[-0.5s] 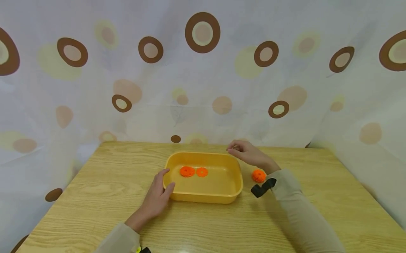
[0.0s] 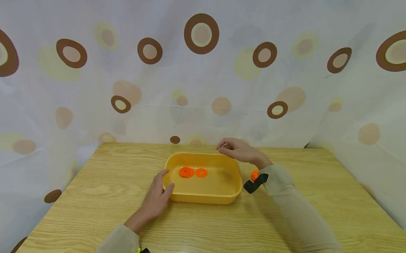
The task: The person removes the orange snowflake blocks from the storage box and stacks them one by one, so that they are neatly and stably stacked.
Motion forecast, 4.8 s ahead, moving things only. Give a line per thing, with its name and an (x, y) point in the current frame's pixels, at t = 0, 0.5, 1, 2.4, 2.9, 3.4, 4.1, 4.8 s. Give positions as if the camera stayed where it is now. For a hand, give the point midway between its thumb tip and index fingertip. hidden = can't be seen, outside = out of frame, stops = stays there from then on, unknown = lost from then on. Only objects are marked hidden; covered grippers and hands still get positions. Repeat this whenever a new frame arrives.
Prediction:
right hand: (222, 150) (215, 150) (210, 151) (205, 169) (208, 174) (209, 176) (211, 175) (210, 172)

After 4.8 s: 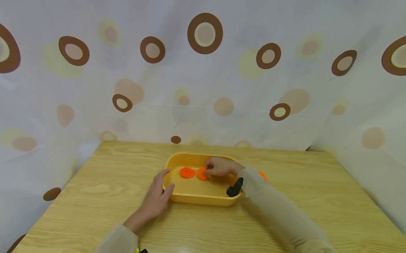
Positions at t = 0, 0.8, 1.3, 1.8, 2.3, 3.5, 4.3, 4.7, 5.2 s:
orange snowflake block: (202, 174) (204, 169) (203, 165) (204, 162) (212, 159) (236, 159) (255, 166) (259, 171) (259, 175)
right hand: (211, 173) (211, 169) (210, 164) (211, 161) (220, 158) (243, 158) (260, 164) (263, 170) (262, 172)

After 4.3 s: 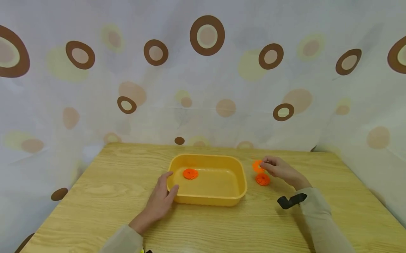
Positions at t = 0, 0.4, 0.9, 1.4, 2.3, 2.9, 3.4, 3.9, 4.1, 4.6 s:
orange snowflake block: (259, 167) (262, 172) (262, 176) stops
right hand: (264, 165) (267, 171) (266, 173) (264, 172) (263, 172) (264, 162) (263, 158) (253, 154) (247, 152) (238, 151)

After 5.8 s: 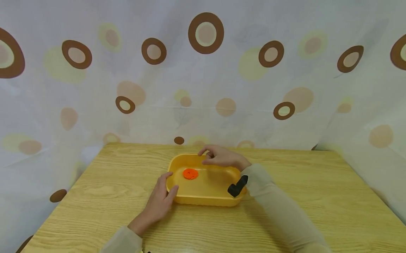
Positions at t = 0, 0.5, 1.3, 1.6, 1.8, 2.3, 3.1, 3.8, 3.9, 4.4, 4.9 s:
right hand: (206, 158) (196, 162) (190, 167) (191, 170) (192, 171) (195, 172) stops

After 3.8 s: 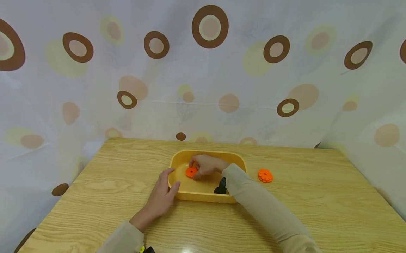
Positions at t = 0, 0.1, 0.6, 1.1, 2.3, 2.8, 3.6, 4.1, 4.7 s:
orange snowflake block: (191, 172) (191, 172) (191, 172) (192, 172) (192, 173) (192, 172) (192, 172) (191, 168) (203, 161)
right hand: (197, 172) (197, 171) (197, 171) (198, 172) (198, 171) (199, 171) (198, 172) (197, 167) (209, 162)

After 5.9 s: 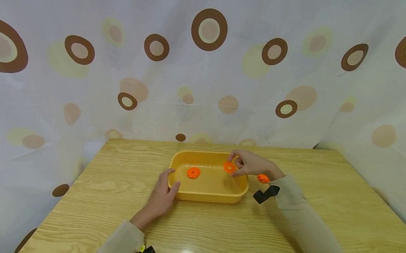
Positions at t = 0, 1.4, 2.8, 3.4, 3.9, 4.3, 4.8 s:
orange snowflake block: (230, 167) (264, 173) stops
right hand: (233, 167) (267, 172) (267, 172) (266, 170) (265, 168) (261, 160) (254, 157)

